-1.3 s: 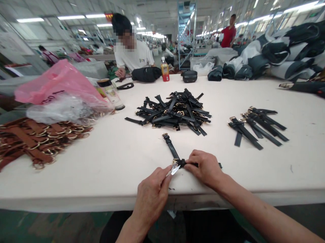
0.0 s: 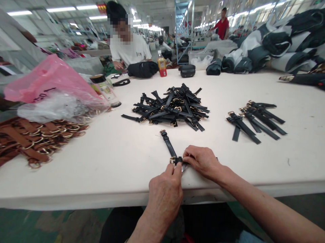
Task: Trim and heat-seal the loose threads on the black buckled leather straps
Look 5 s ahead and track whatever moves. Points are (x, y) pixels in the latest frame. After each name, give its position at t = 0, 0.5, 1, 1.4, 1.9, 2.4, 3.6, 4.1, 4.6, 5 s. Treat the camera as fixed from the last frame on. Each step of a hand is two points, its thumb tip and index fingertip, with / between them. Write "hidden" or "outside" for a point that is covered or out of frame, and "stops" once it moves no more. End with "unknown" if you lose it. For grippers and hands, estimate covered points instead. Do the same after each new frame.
thread snips with teal ribbon: (183, 168) (178, 168) (172, 170) (173, 169) (168, 169) (163, 164) (147, 161) (149, 163) (166, 165) (168, 165)
black buckled leather strap: (185, 161) (184, 161) (184, 162) (184, 163) (193, 162) (191, 163) (235, 123) (245, 127) hidden hidden
black buckled leather strap: (170, 146) (170, 146) (170, 146) (170, 146) (170, 146) (170, 146) (170, 146) (174, 147) (184, 163) (185, 165)
left hand: (176, 175)/(182, 164) (172, 177)/(179, 166) (166, 175)/(172, 165) (165, 178)/(174, 167) (164, 175)/(169, 168) (159, 168)/(163, 163) (146, 164)/(148, 160) (147, 168)/(149, 162) (163, 169)/(167, 161) (165, 169)/(168, 162)
right hand: (185, 158)/(186, 160) (183, 157)/(184, 160) (180, 157)/(182, 160) (181, 159)/(182, 162) (199, 194)/(208, 200) (197, 166)/(193, 158) (225, 124)/(227, 120) (180, 149)/(173, 146) (179, 166)/(177, 163) (184, 167)/(180, 165)

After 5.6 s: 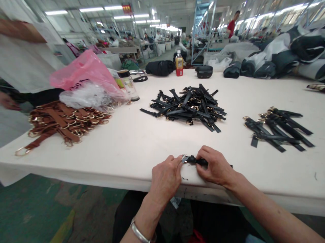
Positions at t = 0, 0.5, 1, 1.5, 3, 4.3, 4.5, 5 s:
thread snips with teal ribbon: (183, 160) (183, 160) (188, 165) (191, 165) (192, 167) (182, 165) stops
black buckled leather strap: (202, 162) (202, 162) (203, 161) (202, 159) (198, 161) (200, 162) (194, 161) (193, 160)
left hand: (181, 163)/(184, 158) (181, 163)/(183, 158) (183, 171)/(187, 162) (183, 174)/(190, 161) (186, 174)/(192, 166) (179, 169)/(183, 165) (178, 170)/(183, 167) (179, 168)/(184, 164)
right hand: (201, 166)/(199, 163) (198, 164)/(197, 161) (197, 160)/(197, 163) (196, 157)/(197, 161) (194, 157)/(197, 161) (191, 160)/(191, 163) (191, 157)/(192, 162) (190, 156)/(191, 159)

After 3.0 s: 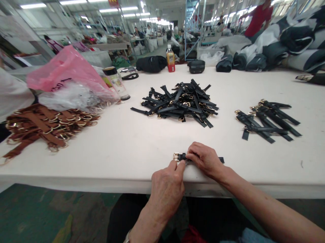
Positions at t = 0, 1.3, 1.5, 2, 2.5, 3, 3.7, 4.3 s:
thread snips with teal ribbon: (184, 164) (174, 164) (174, 164) (174, 163) (175, 163) (172, 162) (169, 160) (171, 166)
left hand: (178, 172)/(185, 164) (170, 168)/(176, 163) (170, 168)/(176, 165) (171, 167)/(177, 162) (171, 167)/(178, 163) (169, 166)/(175, 161) (166, 166)/(172, 158) (168, 170)/(173, 163)
right hand: (187, 154)/(190, 159) (183, 157)/(184, 160) (183, 154)/(185, 159) (182, 153)/(183, 156) (180, 155)/(183, 158) (196, 180)/(208, 187) (194, 159)/(191, 157) (185, 163)/(183, 159)

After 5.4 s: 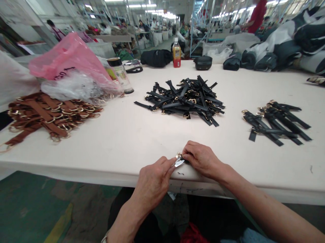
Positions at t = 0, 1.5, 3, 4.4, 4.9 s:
thread snips with teal ribbon: (178, 163) (178, 161) (174, 162) (138, 147) (103, 128)
black buckled leather strap: (189, 159) (197, 161) (218, 144) hidden hidden
left hand: (174, 167)/(179, 162) (171, 166)/(179, 159) (171, 166)/(177, 163) (137, 149)/(136, 143) (110, 130)/(106, 122)
right hand: (185, 155)/(185, 158) (196, 166)/(197, 162) (213, 147)/(213, 144) (164, 229)/(164, 228) (176, 205)/(167, 196)

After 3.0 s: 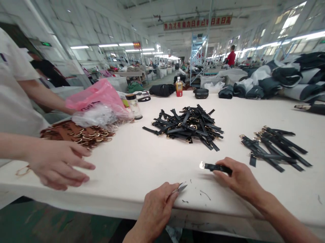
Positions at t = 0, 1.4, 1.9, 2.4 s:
thread snips with teal ribbon: (179, 188) (143, 171) (115, 151) (116, 156)
left hand: (177, 192)/(183, 189) (145, 173)/(144, 167) (124, 154)/(122, 147) outside
right hand: (216, 172)/(216, 168) outside (182, 242)/(172, 231) unknown

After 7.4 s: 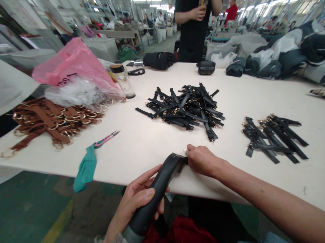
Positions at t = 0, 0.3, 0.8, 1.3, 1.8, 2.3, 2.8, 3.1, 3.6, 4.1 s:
black buckled leather strap: (186, 160) (186, 160) (184, 161) (186, 161) (187, 161) (185, 161) (190, 162) (193, 162) (194, 164) (193, 167)
black handheld electric thread trimmer: (154, 192) (149, 197) (147, 196) (144, 199) (148, 198) (149, 196) (149, 197) (151, 196) (152, 198) (146, 206)
left hand: (155, 188)/(162, 166) (150, 193)/(158, 170) (148, 194)/(157, 169) (144, 197)/(155, 171) (148, 196)/(157, 171) (153, 191)/(159, 167) (153, 192)/(160, 167) (154, 191)/(160, 168) (154, 195)/(160, 171) (145, 207)/(154, 177)
right hand: (192, 159)/(190, 160) (191, 157)/(191, 158) (194, 161)/(192, 164) (191, 155)/(192, 157) (194, 159)/(194, 163) (192, 159)/(191, 159) (195, 153)/(195, 157) (196, 165)/(196, 163) (197, 166)/(196, 166) (192, 170)/(190, 166)

